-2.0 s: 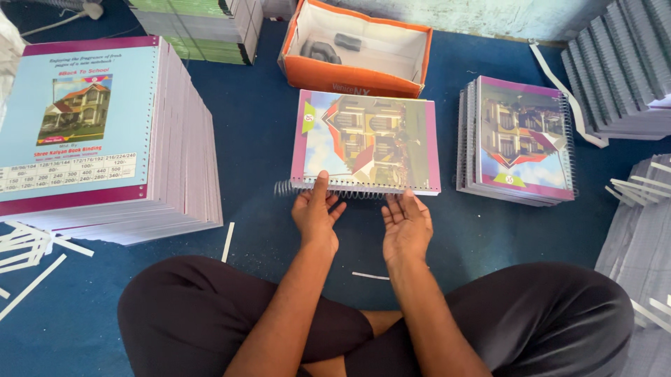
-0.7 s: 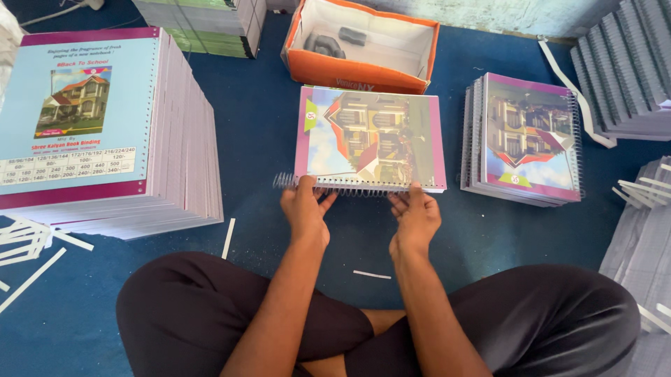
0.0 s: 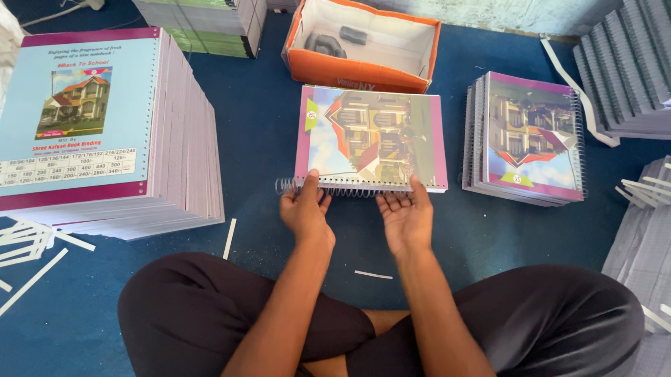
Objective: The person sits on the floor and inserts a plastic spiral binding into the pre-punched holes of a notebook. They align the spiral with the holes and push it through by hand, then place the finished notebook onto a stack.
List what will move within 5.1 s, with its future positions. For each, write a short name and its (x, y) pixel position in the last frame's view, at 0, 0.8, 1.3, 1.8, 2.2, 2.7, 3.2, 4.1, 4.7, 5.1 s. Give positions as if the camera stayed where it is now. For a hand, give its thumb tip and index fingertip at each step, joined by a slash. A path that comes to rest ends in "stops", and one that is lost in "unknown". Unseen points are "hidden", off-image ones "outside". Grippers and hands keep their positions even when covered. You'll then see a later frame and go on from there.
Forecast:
left hand: (315, 173)/(305, 180) (322, 173)/(328, 178) (308, 170)/(308, 183) (313, 171)/(317, 183) (353, 182)/(348, 183) (329, 171)/(337, 179) (302, 175)/(312, 174) (311, 170)/(318, 176) (337, 176)/(340, 181) (340, 172)/(337, 185)
right hand: (417, 176)/(401, 179) (382, 183)/(388, 186) (384, 187)/(388, 183) (391, 182)/(387, 181) (392, 174)/(387, 188) (419, 195)/(415, 194) (423, 182)/(411, 186) (415, 177)/(404, 185) (423, 175)/(406, 188) (395, 184)/(396, 180)

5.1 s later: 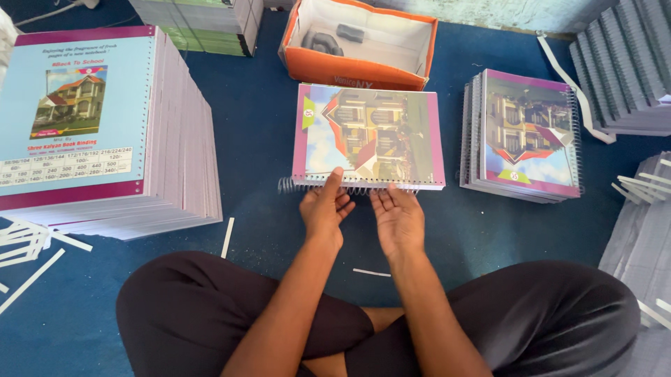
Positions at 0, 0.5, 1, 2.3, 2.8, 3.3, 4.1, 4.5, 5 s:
left hand: (339, 171)/(336, 184) (355, 177)/(348, 185) (320, 173)/(324, 182) (343, 173)/(338, 184) (332, 175)/(327, 182) (298, 170)/(307, 176) (336, 175)/(335, 175) (336, 176)/(335, 176) (343, 182)/(336, 181)
right hand: (394, 182)/(395, 178) (397, 179)/(391, 178) (397, 174)/(387, 177) (407, 179)/(397, 180) (400, 176)/(389, 182) (391, 174)/(385, 187) (426, 186)/(423, 189) (425, 177)/(417, 185) (430, 172)/(414, 186)

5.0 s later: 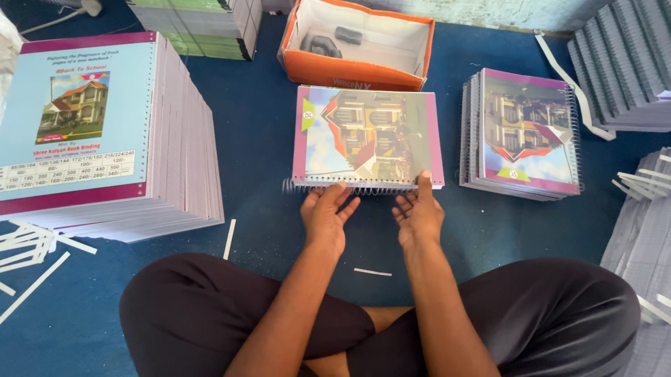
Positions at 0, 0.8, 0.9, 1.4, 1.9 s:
left hand: (340, 184)/(334, 182) (347, 178)/(342, 185) (346, 174)/(342, 185) (325, 170)/(323, 185) (350, 178)/(342, 184)
right hand: (427, 173)/(412, 186) (414, 177)/(399, 179) (408, 178)/(401, 179) (391, 181)/(389, 180) (395, 177)/(383, 181)

